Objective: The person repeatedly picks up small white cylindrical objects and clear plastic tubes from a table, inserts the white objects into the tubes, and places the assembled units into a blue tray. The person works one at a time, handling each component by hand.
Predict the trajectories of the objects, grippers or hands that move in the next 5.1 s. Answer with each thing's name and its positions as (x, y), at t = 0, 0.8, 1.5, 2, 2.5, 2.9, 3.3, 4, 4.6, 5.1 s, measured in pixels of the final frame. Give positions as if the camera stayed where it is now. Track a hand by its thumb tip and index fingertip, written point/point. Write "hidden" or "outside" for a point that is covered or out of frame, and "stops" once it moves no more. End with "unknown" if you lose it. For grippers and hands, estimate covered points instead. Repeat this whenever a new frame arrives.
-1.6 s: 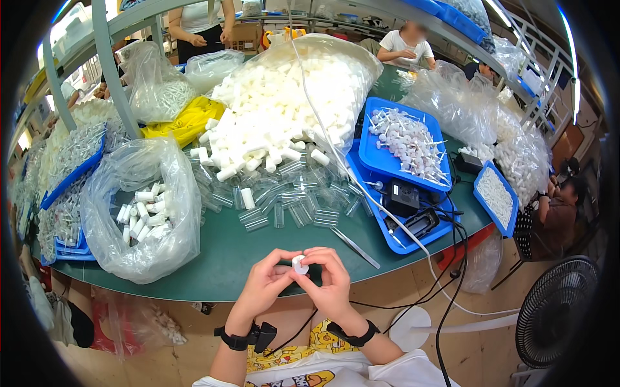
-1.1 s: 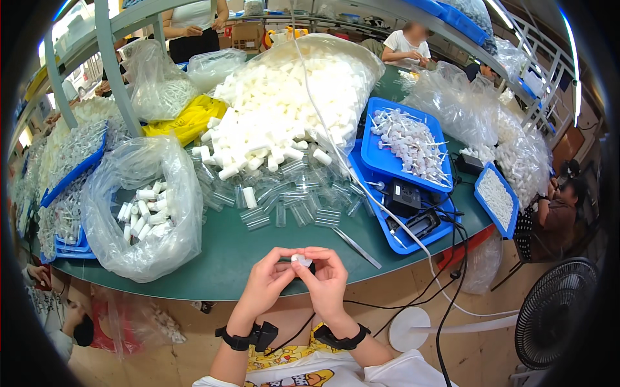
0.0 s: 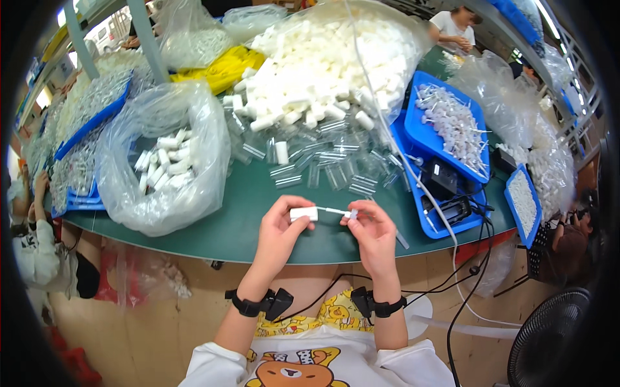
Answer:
white foam cylinder: (303, 214) (313, 217) (319, 219) (313, 221) (313, 220) (312, 220) (310, 222) (316, 225) (320, 225) (321, 224)
white plastic stem with base and red wires: (342, 213) (325, 222) (333, 222) (329, 225) (329, 222) stops
left hand: (308, 218)/(306, 203) (316, 224)/(321, 212) (309, 216)/(322, 205) (323, 233)/(323, 213) (321, 227)/(320, 214) stops
right hand: (349, 224)/(350, 205) (331, 233)/(332, 215) (332, 232)/(334, 213) (328, 240)/(332, 216) (329, 235)/(332, 214) (329, 234)/(331, 213) (328, 234)/(329, 213) (331, 231)/(341, 199) (328, 234)/(334, 219) (324, 234)/(333, 213)

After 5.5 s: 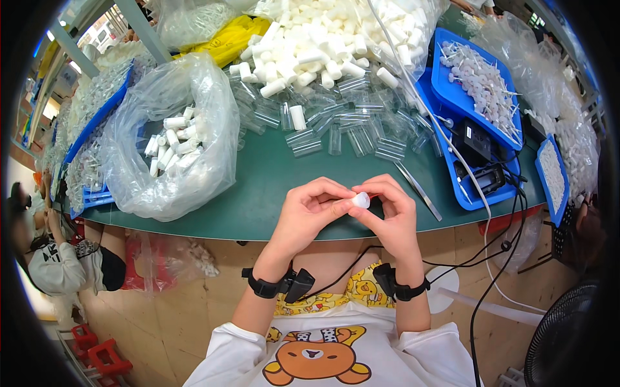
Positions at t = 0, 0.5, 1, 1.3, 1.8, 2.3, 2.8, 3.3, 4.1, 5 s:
white foam cylinder: (356, 202) (356, 211) (366, 203) (368, 202) (377, 199) (353, 196) (348, 197) (340, 204) (339, 210) (323, 205)
white plastic stem with base and red wires: (361, 200) (373, 207) (383, 199) (385, 198) (397, 197) (372, 197) (368, 192) (359, 200) (351, 207) (326, 189)
clear plastic tube: (307, 148) (307, 148) (307, 148) (302, 152) (321, 190) (331, 199) (332, 202) (331, 201) (332, 207) (316, 205)
left hand: (347, 205)/(350, 195) (326, 182)/(338, 180) (307, 169)/(301, 152) (307, 167)/(305, 151) (327, 197)/(324, 178) (340, 217)/(338, 190) (342, 219)/(336, 199) (343, 218)/(338, 197) (342, 223)/(339, 205) (311, 176)/(330, 209)
right hand: (350, 210)/(356, 188) (361, 214)/(365, 199) (370, 200)/(374, 194) (372, 198)/(377, 192) (382, 199)/(389, 185) (351, 205)/(359, 185) (346, 204)/(351, 183) (337, 214)/(340, 183) (343, 223)/(332, 193) (362, 182)/(330, 170)

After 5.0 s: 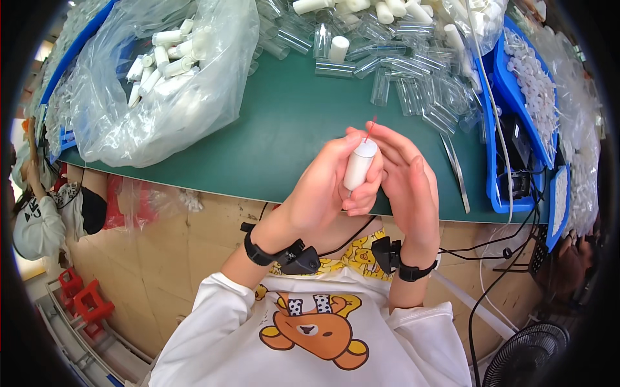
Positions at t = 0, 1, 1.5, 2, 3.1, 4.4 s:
white foam cylinder: (357, 169) (353, 167) (364, 189) (368, 231) (365, 239) (363, 254)
white plastic stem with base and red wires: (366, 149) (363, 147) (376, 168) (381, 208) (376, 223) (367, 223)
clear plastic tube: (356, 172) (352, 169) (363, 191) (367, 233) (364, 241) (363, 256)
left hand: (349, 126)/(365, 176) (354, 132)/(361, 174) (363, 150)/(373, 196) (368, 189)/(369, 249) (366, 199)/(377, 233) (346, 208)/(383, 240)
right hand: (419, 154)/(371, 123) (374, 140)/(342, 137) (393, 157)/(340, 152) (393, 194)/(323, 201) (389, 204)/(325, 205) (430, 205)/(339, 198)

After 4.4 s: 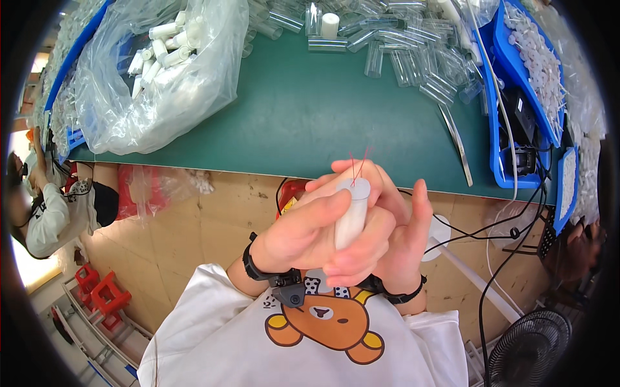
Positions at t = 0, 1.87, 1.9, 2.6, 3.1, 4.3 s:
white foam cylinder: (351, 221) (341, 219) (341, 220) (332, 225) (275, 172) hidden
white plastic stem with base and red wires: (355, 190) (335, 185) (335, 185) (330, 211) (274, 138) hidden
clear plastic tube: (351, 223) (341, 220) (341, 222) (332, 227) (275, 174) hidden
left hand: (333, 176)/(372, 207) (357, 193)/(326, 233) (357, 195)/(325, 234) (302, 154)/(314, 238) (186, 128)/(300, 158) (334, 63)/(333, 45)
right hand: (424, 175)/(333, 168) (405, 196)/(337, 177) (404, 196)/(336, 180) (360, 255)/(343, 200) (370, 213)/(375, 161) (386, 161)/(381, 149)

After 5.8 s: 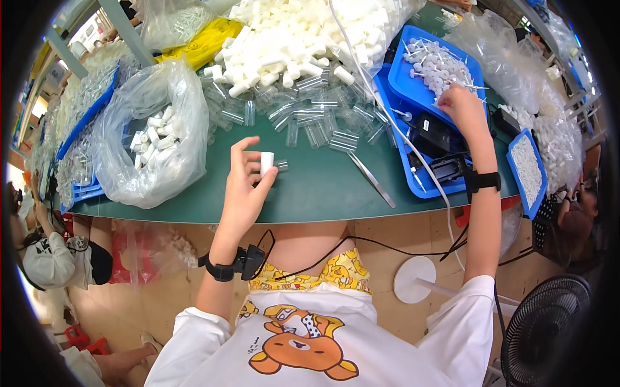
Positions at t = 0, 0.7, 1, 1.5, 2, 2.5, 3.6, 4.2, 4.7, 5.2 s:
white foam cylinder: (267, 164) (274, 173) (272, 172) (278, 176) (277, 180) (278, 182) (280, 181) (289, 195) (363, 204) (339, 180)
clear plastic tube: (279, 165) (279, 165) (279, 165) (279, 165) (279, 165) (279, 165) (279, 165) (279, 165) (279, 165) (293, 190)
white plastic stem with base and red wires: hidden (469, 77) (392, 164) (314, 205) (323, 191) (288, 188) (295, 181) (306, 193) (381, 198) (356, 175)
left hand: (273, 168)/(260, 145) (283, 181)/(277, 156) (283, 183)/(275, 156) (282, 182)/(283, 165) (280, 188)/(283, 169) (279, 194)/(283, 173) (280, 185)/(286, 172) (289, 201)/(292, 185) (304, 198)/(293, 176) (292, 200)/(285, 181)
right hand: (444, 107)/(444, 105) (475, 76)/(472, 72) (394, 144)/(386, 135) (313, 218)/(306, 201) (327, 209)/(332, 182) (296, 199)/(300, 173) (296, 193)/(293, 169) (292, 214)/(305, 166) (374, 197)/(367, 196) (349, 180)/(341, 171)

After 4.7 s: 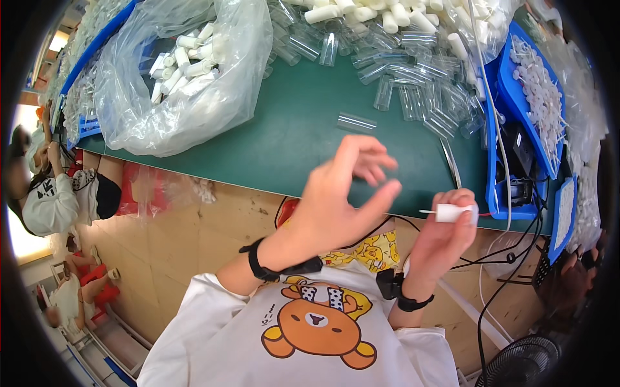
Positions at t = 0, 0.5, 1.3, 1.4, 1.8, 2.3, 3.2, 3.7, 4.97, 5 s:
white foam cylinder: (449, 213) (446, 185) (399, 215) (392, 218) (389, 231) (379, 255) (370, 237) (363, 231) (368, 241) (366, 242)
clear plastic tube: (356, 124) (373, 168) (371, 219) (365, 221) (369, 234) (372, 254) (367, 238) (360, 231) (364, 242) (363, 243)
white plastic stem with base and red wires: (471, 215) (471, 190) (429, 211) (421, 213) (418, 230) (408, 254) (384, 229) (375, 216) stops
left hand: (385, 185)/(381, 153) (369, 182)/(369, 157) (391, 240)/(374, 220) (387, 243)/(372, 222) (384, 249)/(371, 229) (384, 271)/(380, 245) (374, 215)/(355, 256) (370, 202)/(370, 227) (351, 204)/(382, 253) (351, 204)/(379, 254)
right hand: (466, 212)/(455, 204) (462, 193)/(452, 175) (386, 219)/(394, 198) (380, 225)/(386, 204) (393, 241)/(397, 211) (384, 269)/(381, 247) (401, 237)/(357, 201) (378, 217)/(329, 213) (399, 218)/(338, 200) (396, 221)/(334, 204)

